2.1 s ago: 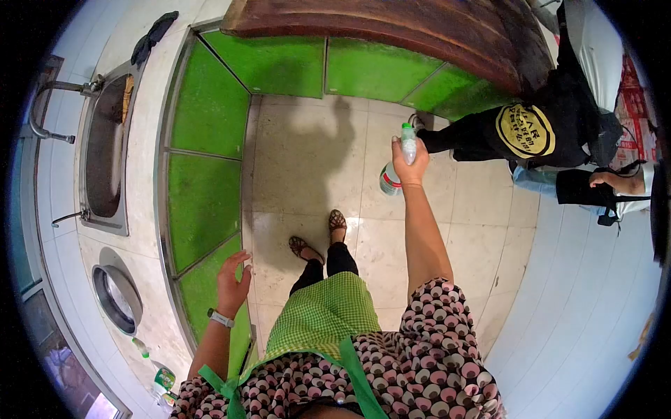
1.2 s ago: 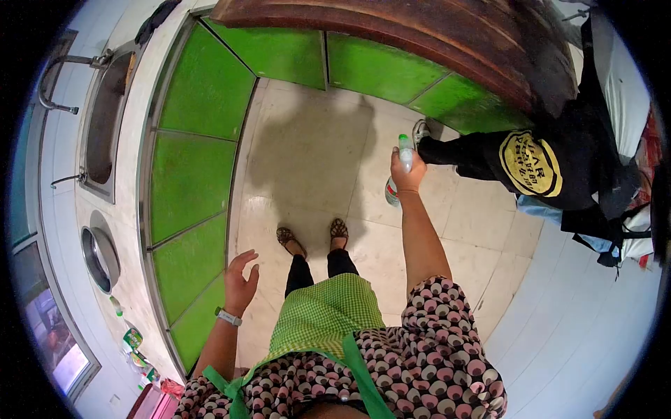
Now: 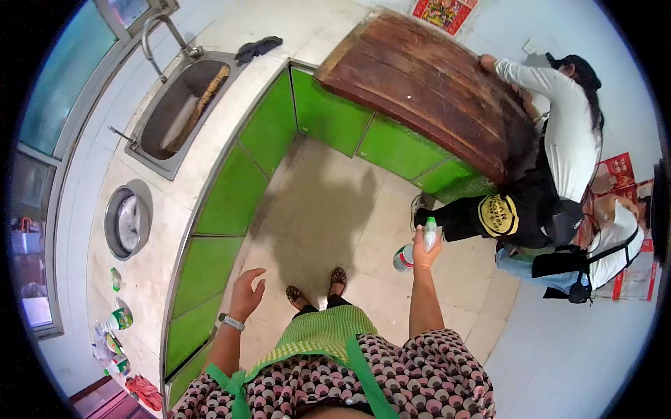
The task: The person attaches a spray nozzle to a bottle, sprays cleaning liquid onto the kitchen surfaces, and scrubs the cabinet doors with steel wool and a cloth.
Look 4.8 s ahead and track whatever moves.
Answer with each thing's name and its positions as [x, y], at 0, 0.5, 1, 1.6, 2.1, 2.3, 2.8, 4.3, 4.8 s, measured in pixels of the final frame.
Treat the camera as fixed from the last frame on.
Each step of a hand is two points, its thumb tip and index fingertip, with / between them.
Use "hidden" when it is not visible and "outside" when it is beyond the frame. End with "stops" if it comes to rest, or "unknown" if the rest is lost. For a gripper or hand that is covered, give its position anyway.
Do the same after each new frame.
white spray bottle with green nozzle: [414, 248] [368, 231] [306, 83] [344, 53] [329, 70] stops
steel wool scrubber: hidden hidden hidden hidden [119, 385] [119, 385] [119, 385] [116, 385] [170, 381]
small red cloth: [144, 391] [144, 391] [144, 391] [144, 391] [144, 391] [144, 391] [144, 391] [144, 391] [133, 381]
left hand: [264, 279]/[262, 269] [206, 289]/[202, 279] [197, 282]/[192, 276] [202, 259]/[198, 253] [194, 287]/[190, 280] [192, 334]/[186, 328] outside outside [137, 407]/[128, 402]
right hand: [419, 224]/[421, 228] [392, 183]/[398, 185] [336, 55]/[344, 55] [367, 30]/[378, 36] [400, 81]/[409, 84] [376, 143]/[378, 148] [212, 273]/[210, 271] [116, 387]/[111, 384] [168, 382]/[168, 376]

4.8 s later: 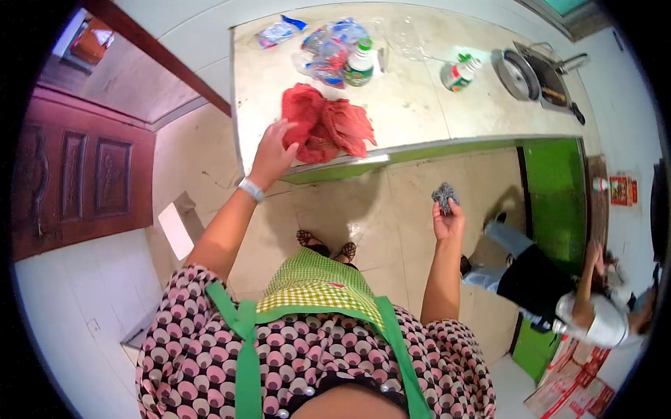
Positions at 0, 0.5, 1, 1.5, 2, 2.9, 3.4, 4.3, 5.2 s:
steel wool scrubber: [446, 197] [452, 303] [429, 304] [419, 294] [378, 264] [395, 177] [409, 186] [405, 173] [394, 234]
small red cloth: [338, 124] [343, 92] [316, 193] [318, 271] [290, 274] [305, 277] [281, 222] [301, 247] [384, 247]
green cabinet door: [330, 171] [330, 171] [330, 171] [330, 171] [330, 171] [330, 171] [330, 171] [329, 191] [338, 210]
left hand: [294, 142]/[295, 121] [332, 83]/[331, 76] [312, 187]/[346, 196] [322, 260]/[337, 265] [286, 261]/[303, 266] [297, 266]/[294, 262] [277, 214]/[264, 198] [298, 245]/[297, 232] [367, 228]/[384, 223]
right hand: [451, 197]/[452, 193] [457, 304]/[459, 299] [435, 307]/[438, 302] [427, 294]/[427, 288] [384, 263]/[384, 259] [392, 177]/[396, 170] [411, 182]/[414, 172] [406, 171]/[407, 168] [395, 229]/[394, 218]

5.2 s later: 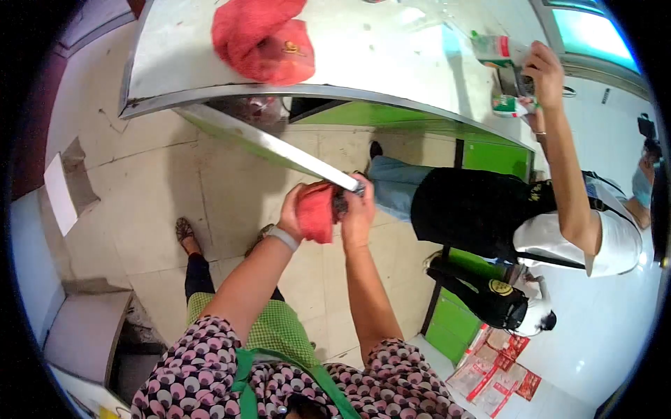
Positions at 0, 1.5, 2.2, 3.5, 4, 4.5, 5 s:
steel wool scrubber: [346, 199] [340, 234] [269, 231] [268, 240] [182, 159] [186, 141] [187, 138]
small red cloth: [316, 211] [321, 233] [294, 264] [293, 264] [279, 284] [267, 287] [269, 287]
green cabinet door: [267, 147] [239, 156] [224, 167] [227, 164] [235, 178] stops
left hand: [302, 181]/[330, 180] [303, 209]/[325, 196] [280, 225]/[303, 231] [280, 227]/[304, 241] [265, 249]/[289, 249] [257, 253]/[281, 255] [258, 252]/[281, 254]
right hand: [347, 192]/[349, 176] [340, 226]/[336, 205] [274, 227]/[259, 218] [275, 230]/[254, 230] [187, 173]/[171, 156] [200, 152]/[176, 139] [200, 162]/[175, 142]

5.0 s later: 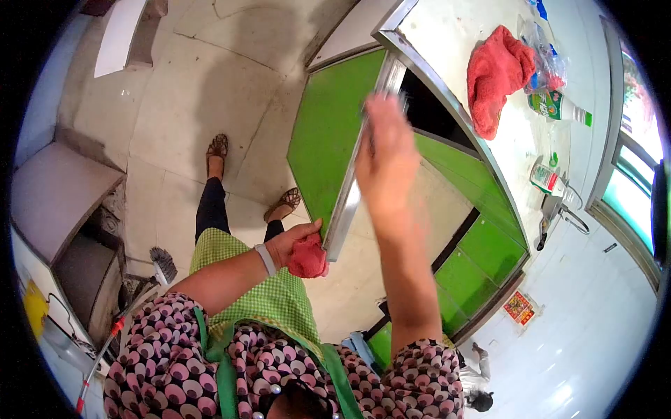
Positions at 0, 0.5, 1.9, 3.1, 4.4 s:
steel wool scrubber: [384, 105] [379, 100] [386, 238] [434, 258] [436, 151]
small red cloth: [307, 257] [315, 255] [280, 181] [355, 248] [352, 222]
green cabinet door: [331, 141] [334, 142] [364, 132] stops
green cabinet door: [451, 168] [451, 168] [451, 168] [451, 168] [467, 174]
left hand: [316, 220]/[333, 232] [322, 220]/[338, 233] [266, 173]/[281, 139] [356, 236]/[367, 242] [371, 191]/[367, 190]
right hand: [374, 131]/[373, 99] [378, 119]/[372, 87] [393, 235]/[400, 223] [444, 253]/[454, 245] [467, 141]/[458, 145]

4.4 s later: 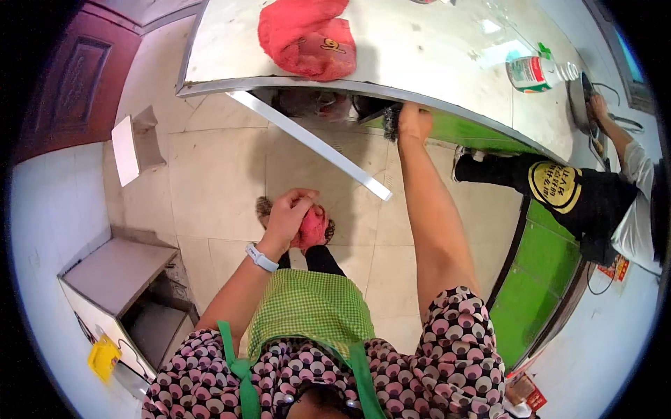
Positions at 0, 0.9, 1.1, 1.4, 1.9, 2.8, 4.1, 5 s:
steel wool scrubber: [391, 123] [414, 216] [410, 210] [419, 209] [470, 134] [431, 151] [483, 148] [471, 151]
small red cloth: [310, 227] [349, 141] [346, 139] [370, 219] [344, 163] hidden [377, 206] hidden
green cabinet door: [309, 145] [324, 104] [330, 103] [300, 104] stops
green cabinet door: [440, 126] [452, 169] [455, 167] [454, 165] [439, 143] [433, 142] [442, 170] [439, 156]
left hand: [313, 192]/[318, 193] [362, 102]/[360, 104] [360, 99]/[360, 100] [391, 191]/[391, 180] [397, 168]/[398, 151] [378, 172]/[379, 162] [407, 225]/[407, 212] [394, 194]/[395, 182]
right hand: [412, 92]/[415, 103] [424, 195]/[423, 202] [420, 190]/[421, 196] [411, 199]/[417, 206] [465, 126]/[475, 118] [418, 169]/[410, 152] [485, 156]/[486, 141] [478, 156]/[478, 142]

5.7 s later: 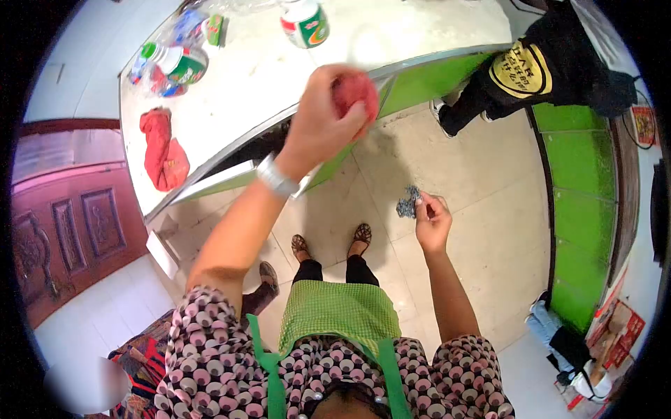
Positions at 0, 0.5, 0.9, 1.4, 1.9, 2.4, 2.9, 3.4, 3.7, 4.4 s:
steel wool scrubber: [409, 203] [418, 219] [344, 178] [280, 153] [276, 151] [354, 223] [414, 249] [412, 247] [415, 248] [408, 246]
small red cloth: [355, 100] [315, 126] [270, 212] [238, 231] [237, 239] [272, 209] [416, 187] [427, 86] [364, 197] [431, 93]
green cabinet door: [341, 152] [344, 108] [312, 125] [330, 116] [326, 117] [354, 140] [404, 147] [399, 158] [403, 149] [396, 165]
left hand: [358, 101]/[353, 72] [307, 147]/[312, 138] [258, 221]/[261, 200] [219, 243]/[221, 235] [216, 241]/[222, 235] [269, 232]/[273, 206] [408, 179]/[420, 166] [427, 78]/[431, 70] [361, 189]/[363, 182] [430, 98]/[429, 89]
right hand: [421, 199]/[420, 191] [426, 215]/[427, 208] [350, 155]/[346, 157] [280, 126]/[278, 122] [277, 126]/[276, 116] [348, 199]/[339, 184] [407, 230]/[396, 214] [401, 232]/[388, 215] [407, 225]/[395, 207] [402, 225]/[389, 211]

